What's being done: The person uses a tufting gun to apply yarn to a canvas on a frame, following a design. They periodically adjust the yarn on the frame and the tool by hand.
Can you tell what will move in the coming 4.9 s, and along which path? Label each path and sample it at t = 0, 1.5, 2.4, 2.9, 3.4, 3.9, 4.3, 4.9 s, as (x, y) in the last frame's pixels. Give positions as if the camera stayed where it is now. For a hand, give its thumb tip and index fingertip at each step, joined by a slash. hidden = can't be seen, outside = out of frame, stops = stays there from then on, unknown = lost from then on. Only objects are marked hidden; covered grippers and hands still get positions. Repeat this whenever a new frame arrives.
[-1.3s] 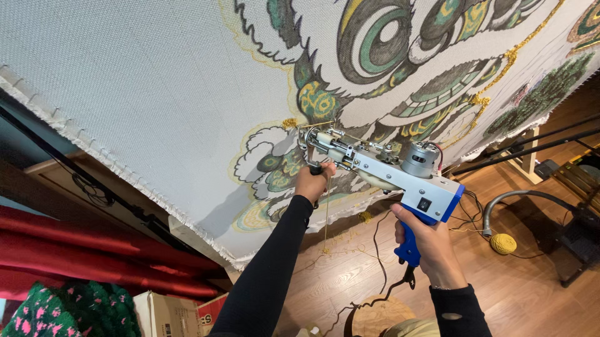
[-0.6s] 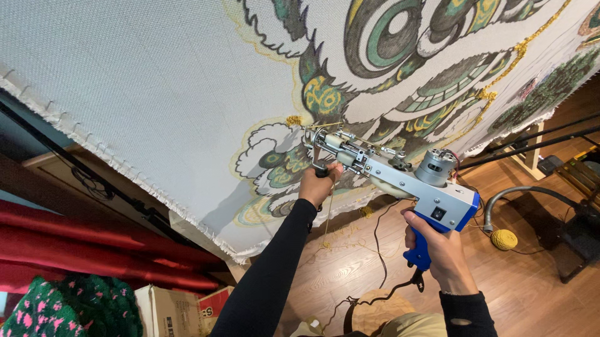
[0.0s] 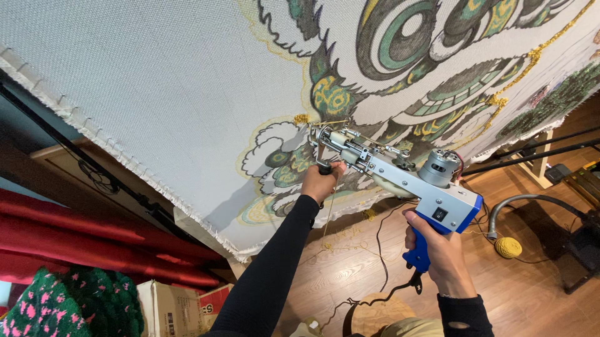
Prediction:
blue and silver tufting gun: (411, 185) (367, 176) (369, 178) (415, 192) (412, 198) (402, 195) (401, 195) (383, 193)
left hand: (344, 166)/(343, 168) (319, 146)/(315, 152) (323, 146)/(316, 152) (350, 163)/(345, 169) (349, 171)/(347, 174) (347, 177)/(345, 183) (348, 177)/(345, 182) (337, 170)/(334, 172)
right hand: (408, 214)/(409, 217) (362, 204)/(368, 208) (366, 213)/(370, 208) (416, 228)/(407, 221) (413, 235)/(406, 229) (404, 231)/(399, 227) (404, 230)/(397, 227) (383, 227)/(383, 220)

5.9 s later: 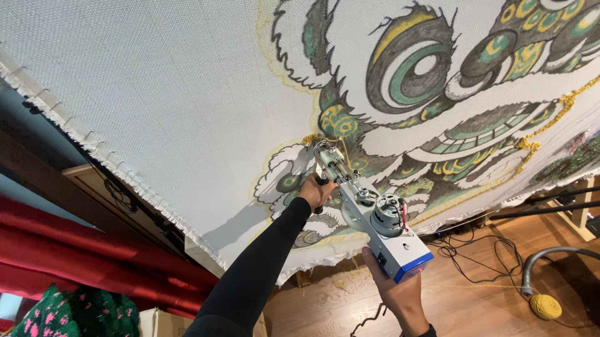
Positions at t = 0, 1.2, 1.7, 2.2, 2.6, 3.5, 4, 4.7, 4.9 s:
blue and silver tufting gun: (373, 217) (366, 212) (365, 211) (366, 210) (372, 206) (364, 206) (372, 200) (363, 199) (366, 198)
left hand: (336, 183)/(327, 184) (331, 181)/(327, 182) (333, 174)/(332, 176) (332, 179)/(326, 177) (328, 175)/(328, 177) (317, 163)/(320, 167) (316, 161)/(318, 166) (327, 158)/(321, 166) (321, 155)/(322, 165)
right hand: (366, 253)/(373, 248) (367, 253)/(375, 251) (380, 258)/(388, 241) (384, 257)/(387, 236) (371, 246)/(379, 245) (388, 250)/(393, 224) (369, 239)/(378, 239) (374, 242)/(382, 226) (373, 243)/(383, 220)

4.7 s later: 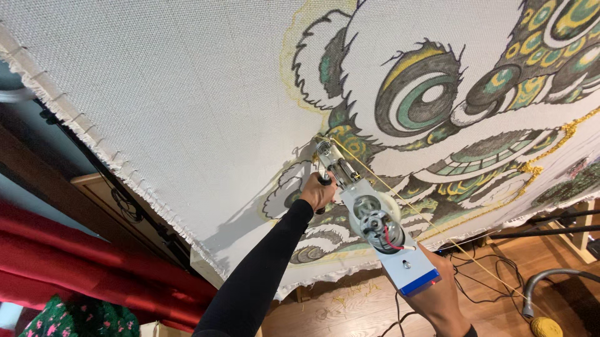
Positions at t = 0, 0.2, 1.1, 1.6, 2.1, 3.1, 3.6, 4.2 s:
blue and silver tufting gun: (373, 221) (375, 220) (489, 285) (575, 295) (548, 267) (401, 279) (399, 271) (452, 253)
yellow yarn strand: (472, 260) (472, 260) (472, 260) (472, 260) (531, 295) outside hidden hidden
left hand: (336, 177)/(329, 185) (329, 173)/(330, 184) (412, 238)/(415, 232) (459, 242)/(463, 237) (437, 209)/(437, 204) (338, 228)/(333, 217) (331, 232)/(325, 222) (358, 215)/(356, 213)
right hand: (388, 266)/(396, 251) (387, 268)/(397, 245) (498, 332)/(511, 326) outside outside outside/(597, 145) (486, 237)/(482, 213) (487, 308)/(451, 298)

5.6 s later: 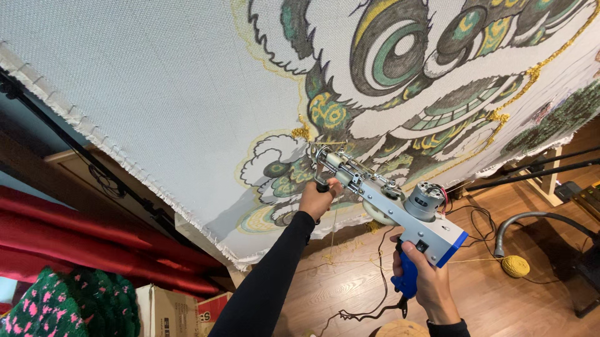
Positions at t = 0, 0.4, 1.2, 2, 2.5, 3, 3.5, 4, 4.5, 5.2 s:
blue and silver tufting gun: (396, 212) (392, 209) (353, 195) (354, 190) (351, 188) (347, 184) (348, 184) (354, 181) (359, 179) (407, 198)
left hand: (340, 186)/(339, 185) (336, 183)/(336, 184) (307, 165)/(297, 173) (306, 158)/(295, 168) (307, 156)/(297, 165) (310, 154)/(306, 161) (293, 149)/(306, 152) (308, 152)/(301, 163) (309, 148)/(300, 162) (346, 167)/(335, 160)
right hand: (405, 244)/(396, 240) (398, 240)/(391, 236) (351, 233)/(354, 232) (348, 230)/(353, 224) (348, 224)/(355, 215) (348, 224)/(353, 220) (350, 224)/(358, 209) (354, 222)/(360, 216) (355, 219)/(363, 212) (412, 235)/(404, 217)

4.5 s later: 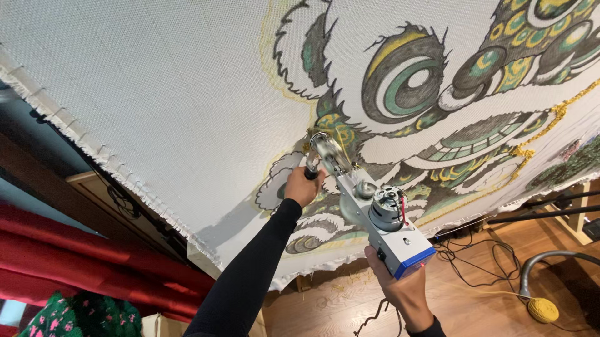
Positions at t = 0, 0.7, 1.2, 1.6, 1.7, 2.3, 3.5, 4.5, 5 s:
blue and silver tufting gun: (373, 208) (423, 231) (483, 243) (489, 222) (456, 220) (339, 228) (371, 210) (432, 245) (413, 250)
yellow yarn strand: (483, 292) (483, 292) (483, 292) (385, 253) (409, 254) (452, 256) (335, 275) stops
left hand: (323, 173)/(315, 186) (360, 194)/(349, 186) (391, 202)/(394, 205) (382, 197)/(386, 197) (357, 199)/(358, 195) (273, 221)/(274, 225) (299, 210)/(297, 206) (366, 215)/(357, 225) (355, 217)/(348, 227)
right hand: (369, 250)/(377, 243) (428, 271)/(420, 251) (539, 296)/(477, 267) (397, 267)/(395, 243) (442, 295)/(442, 285) (573, 189)/(577, 215) (440, 277)/(400, 249) (438, 276)/(435, 277) (416, 281)/(416, 281)

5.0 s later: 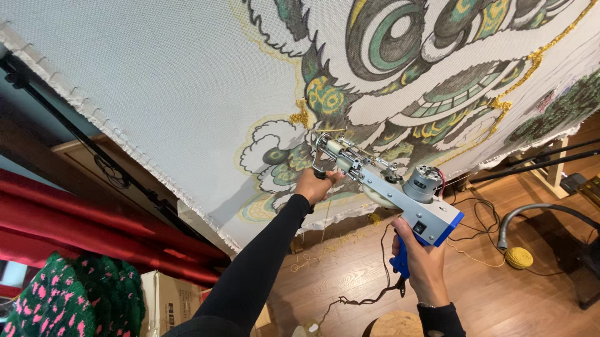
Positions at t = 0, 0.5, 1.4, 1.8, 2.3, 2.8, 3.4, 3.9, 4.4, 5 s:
blue and silver tufting gun: (396, 197) (394, 195) (356, 185) (345, 180) (346, 178) (346, 174) (343, 169) (346, 168) (357, 179) (412, 206)
left hand: (341, 173)/(334, 184) (340, 174)/(335, 180) (314, 163)/(300, 170) (297, 155)/(287, 157) (294, 151)/(285, 156) (292, 147)/(284, 149) (290, 138)/(282, 140) (291, 138)/(283, 143) (309, 148)/(299, 152) (351, 167)/(343, 176)
right hand: (398, 221)/(398, 222) (395, 220)/(395, 222) (351, 218)/(362, 209) (339, 216)/(347, 212) (338, 211)/(346, 207) (338, 207)/(346, 201) (335, 203)/(344, 200) (337, 205)/(344, 202) (350, 221)/(357, 221) (410, 244)/(405, 225)

